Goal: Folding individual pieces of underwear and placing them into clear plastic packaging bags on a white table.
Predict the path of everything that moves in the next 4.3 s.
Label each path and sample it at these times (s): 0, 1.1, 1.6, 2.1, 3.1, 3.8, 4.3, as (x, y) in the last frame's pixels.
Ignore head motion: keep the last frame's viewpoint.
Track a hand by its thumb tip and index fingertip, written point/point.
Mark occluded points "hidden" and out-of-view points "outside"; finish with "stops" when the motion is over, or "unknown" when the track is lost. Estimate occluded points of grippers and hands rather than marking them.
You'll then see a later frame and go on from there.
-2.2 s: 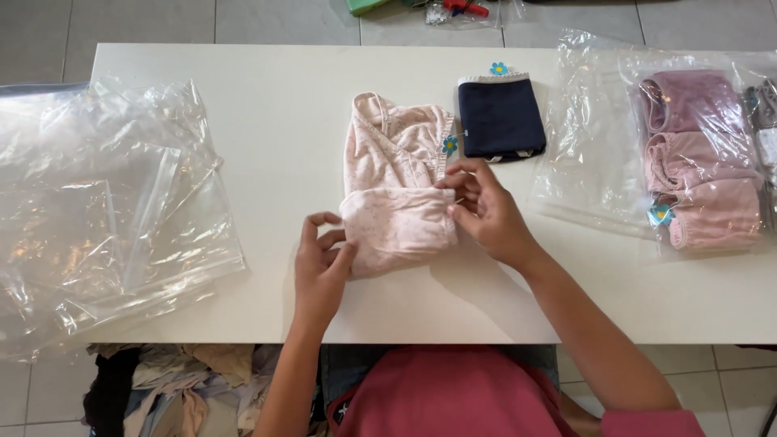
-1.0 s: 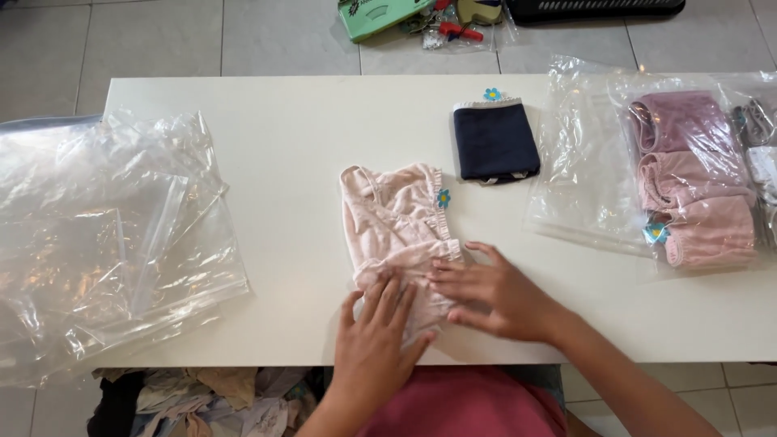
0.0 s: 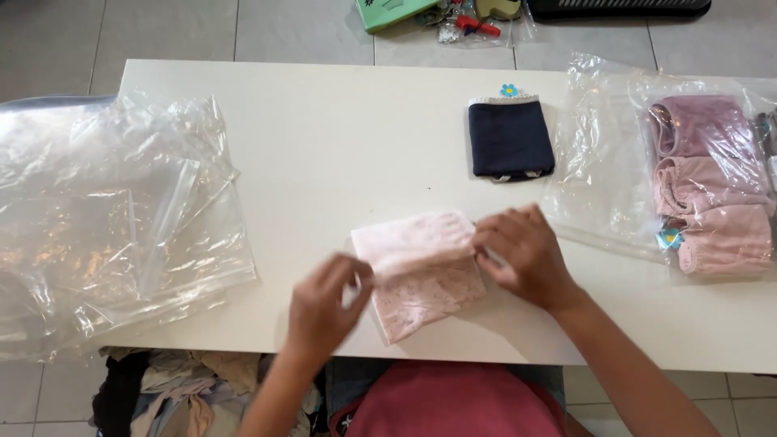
pale pink patterned underwear: (416, 274) (423, 290) (425, 291) (457, 268) (464, 233) (476, 234) (461, 224)
left hand: (369, 281)/(369, 277) (398, 330)/(389, 325) (395, 334)/(397, 327) (436, 205)/(467, 228) (445, 184)/(459, 193) (449, 178)/(457, 196) (441, 189)/(441, 185)
right hand: (475, 246)/(477, 246) (470, 321)/(471, 320) (487, 317)/(479, 310) (455, 196)/(443, 169) (466, 200)/(473, 191) (480, 203)/(482, 196) (485, 195)/(481, 184)

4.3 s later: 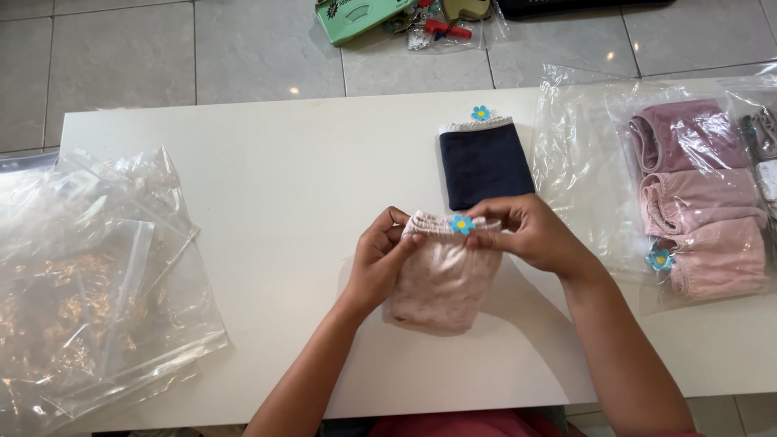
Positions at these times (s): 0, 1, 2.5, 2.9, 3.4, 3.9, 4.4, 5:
pale pink patterned underwear: (442, 274) (413, 196) (405, 163) stops
black underwear: outside outside outside outside outside (347, 403) (394, 350) (419, 271)
left hand: (418, 236)/(418, 230) (399, 333)/(411, 331) outside outside outside outside (263, 300)/(283, 268) (323, 383)/(355, 385)
right hand: (464, 244)/(459, 231) (391, 156)/(380, 135) (375, 310)/(348, 264) (388, 322)/(365, 270) outside/(290, 418) (435, 363)/(408, 361) (526, 322)/(509, 328) (537, 319)/(542, 324)

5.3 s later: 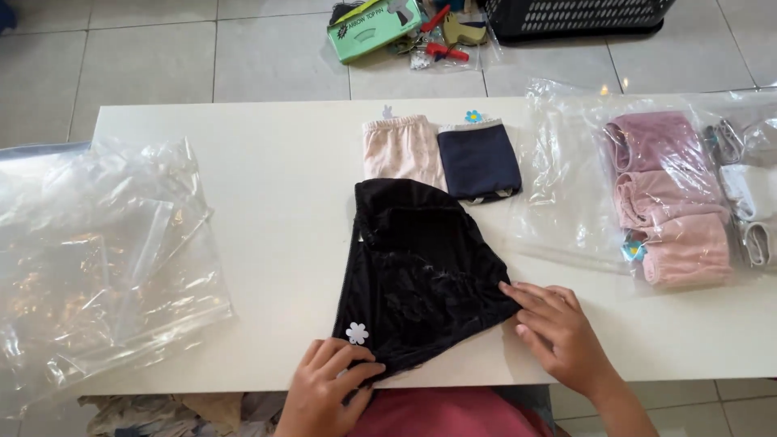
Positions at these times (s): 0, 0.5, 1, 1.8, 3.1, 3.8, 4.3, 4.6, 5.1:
black underwear: (419, 279) (405, 298) (422, 297) (407, 299) (418, 281) (415, 292) (416, 290) (428, 299) (436, 308)
left hand: (370, 377)/(383, 368) (365, 375)/(347, 363) (343, 370)/(340, 355) (287, 303)/(294, 287) (367, 279)/(375, 253) (399, 307)/(400, 293) (333, 307)/(335, 304) (348, 364)/(370, 359) (352, 393)/(361, 395)
right hand: (519, 325)/(515, 330) (388, 246)/(364, 238) (461, 221)/(460, 208) (543, 245)/(546, 243) (469, 294)/(456, 269) (445, 286)/(439, 283) (474, 290)/(473, 273) (469, 280)/(457, 257) (428, 398)/(428, 400)

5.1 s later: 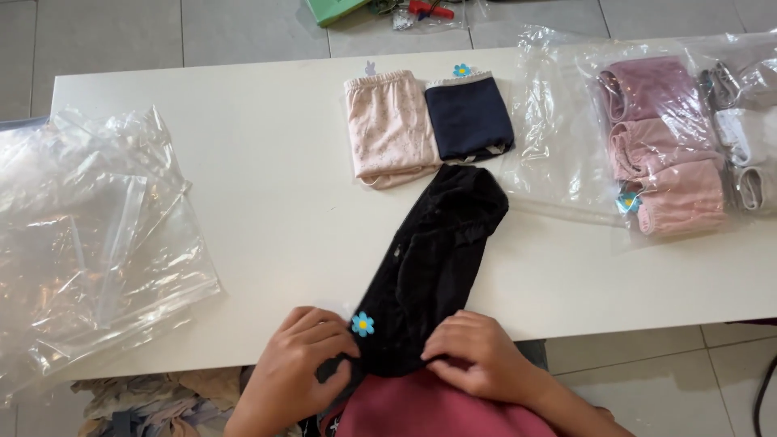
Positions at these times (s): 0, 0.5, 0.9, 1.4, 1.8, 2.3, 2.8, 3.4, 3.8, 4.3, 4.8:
black underwear: (431, 269) (451, 248) (454, 240) (456, 259) (457, 267) (454, 268) (459, 298) (459, 303) (448, 268) (472, 296) (434, 262)
left hand: (349, 358)/(358, 359) (405, 282)/(371, 213) (425, 279)/(436, 257) (411, 260)/(408, 238) (424, 261)/(426, 258) (438, 200)/(433, 177) (410, 314)/(413, 318) (421, 319)/(430, 318) (403, 254)/(385, 224) (432, 270)/(443, 252) (410, 244)/(409, 219)
right hand: (426, 359)/(426, 360) (487, 273)/(487, 255) (439, 323)/(437, 276) (453, 333)/(444, 305) (485, 286)/(488, 287) (493, 223)/(507, 218) (496, 327)/(494, 326) (502, 320)/(489, 314) (481, 235)/(470, 224) (450, 279)/(443, 268) (454, 240)/(450, 209)

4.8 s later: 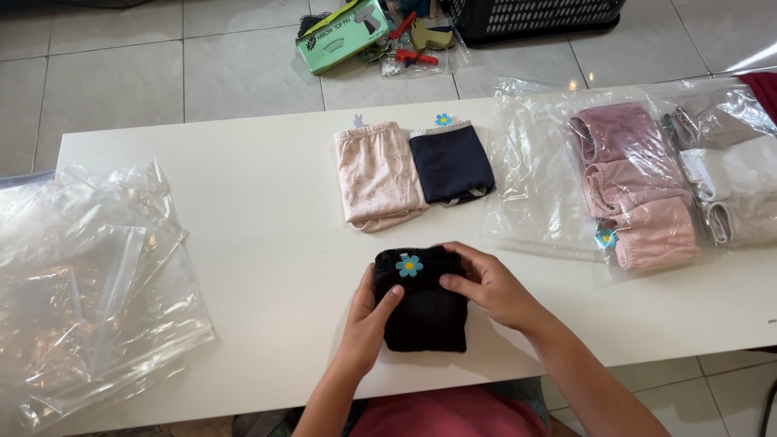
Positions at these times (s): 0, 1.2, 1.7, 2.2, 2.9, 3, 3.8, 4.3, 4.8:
black underwear: (424, 301) (444, 158) stops
clear plastic zip bag: (538, 170) (540, 172) (490, 234) (321, 276) (318, 275) (317, 277) (306, 277) (270, 265) (256, 268)
left hand: (399, 285)/(398, 259) (393, 292)/(390, 264) (382, 320)/(391, 294) (362, 373)/(345, 340) (394, 364)/(373, 349) (389, 360)/(376, 350) (354, 360)/(370, 349) (323, 357)/(328, 313) (321, 355)/(327, 311)
right hand: (442, 279)/(438, 247) (510, 253)/(504, 211) (503, 310)/(482, 274) (358, 368)/(344, 355) (405, 332)/(399, 328) (404, 328)/(398, 324) (391, 365)/(377, 350) (456, 226)/(466, 236) (445, 151)/(473, 153)

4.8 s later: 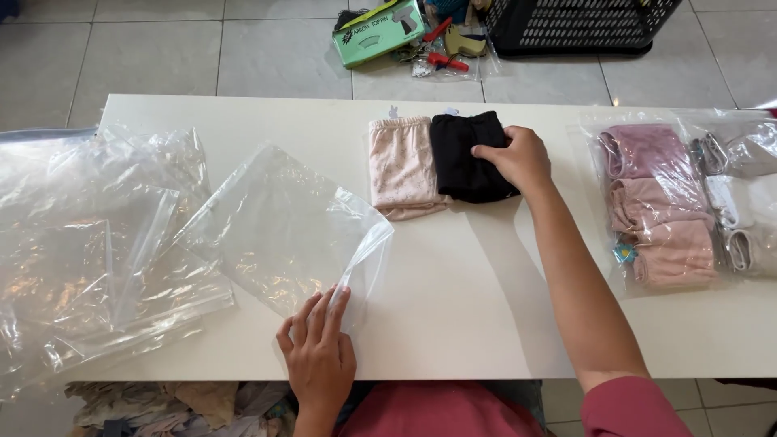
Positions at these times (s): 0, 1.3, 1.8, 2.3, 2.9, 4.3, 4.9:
black underwear: (471, 155) (413, 324) (403, 294) (407, 300) (404, 307) (269, 226) (269, 226)
clear plastic zip bag: (284, 239) (293, 261) (301, 275) (325, 270) (323, 268) (308, 258) (309, 243)
left hand: (334, 333)/(345, 290) (359, 337)/(356, 294) (374, 352)/(377, 302) (387, 356)/(404, 305) (377, 357)/(404, 302) (337, 368)/(386, 297) (347, 353)/(386, 288)
right hand: (474, 150)/(502, 155) (422, 312)/(408, 262) (405, 292)/(409, 239) (421, 305)/(448, 250) (414, 335)/(402, 320) (361, 291)/(343, 267) (490, 163)/(506, 156)

